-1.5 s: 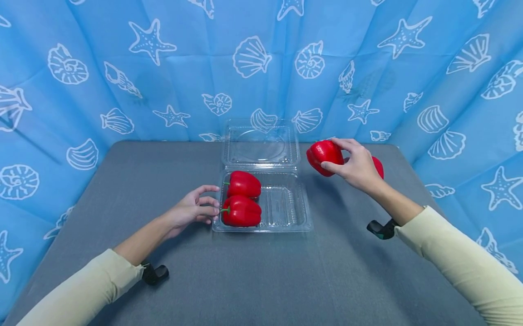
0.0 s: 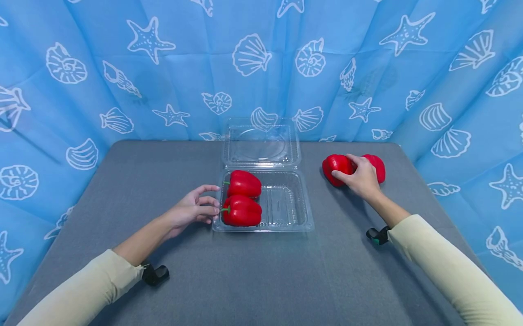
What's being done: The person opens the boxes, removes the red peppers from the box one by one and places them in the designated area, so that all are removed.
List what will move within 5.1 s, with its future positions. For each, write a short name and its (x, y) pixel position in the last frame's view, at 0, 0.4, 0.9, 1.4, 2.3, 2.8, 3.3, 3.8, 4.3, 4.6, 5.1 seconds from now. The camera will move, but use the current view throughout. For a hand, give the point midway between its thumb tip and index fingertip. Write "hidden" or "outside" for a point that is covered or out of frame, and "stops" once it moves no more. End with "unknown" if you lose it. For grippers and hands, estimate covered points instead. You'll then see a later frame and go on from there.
right hand: (347, 164) (347, 160) (326, 152) (285, 179) (258, 203) (251, 205) (248, 207) stops

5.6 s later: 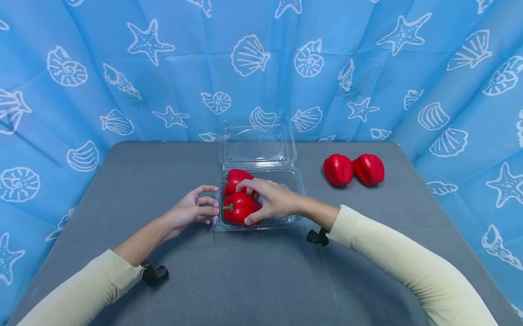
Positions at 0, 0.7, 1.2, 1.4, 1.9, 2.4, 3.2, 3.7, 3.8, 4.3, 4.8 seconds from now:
red bell pepper: (241, 208) (255, 204) (283, 197) (297, 194) (327, 189) (359, 194) (386, 195) stops
right hand: (246, 207) (259, 200) (286, 194) (300, 192) (331, 186) (365, 189) (393, 187) (398, 188) (398, 188) (399, 184) (392, 175)

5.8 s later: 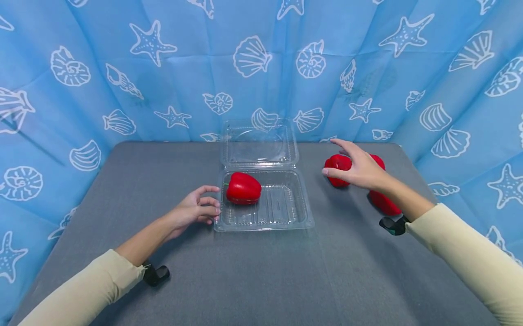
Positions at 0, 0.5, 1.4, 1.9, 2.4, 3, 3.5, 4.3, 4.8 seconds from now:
red bell pepper: (244, 188) (244, 188) (244, 188) (244, 188) (244, 188) (244, 189) (245, 187) (260, 180) (284, 167)
right hand: (334, 156) (298, 168) (270, 186) (257, 189) (251, 187) (248, 188) (250, 186) (266, 180) (293, 168)

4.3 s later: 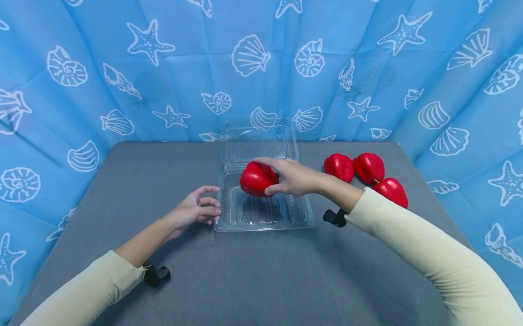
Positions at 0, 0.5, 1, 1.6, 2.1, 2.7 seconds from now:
red bell pepper: (259, 179) (283, 166) (314, 168) (347, 179) (359, 191) (358, 201)
right hand: (265, 179) (292, 167) (323, 166) (358, 179) (370, 190) (369, 198)

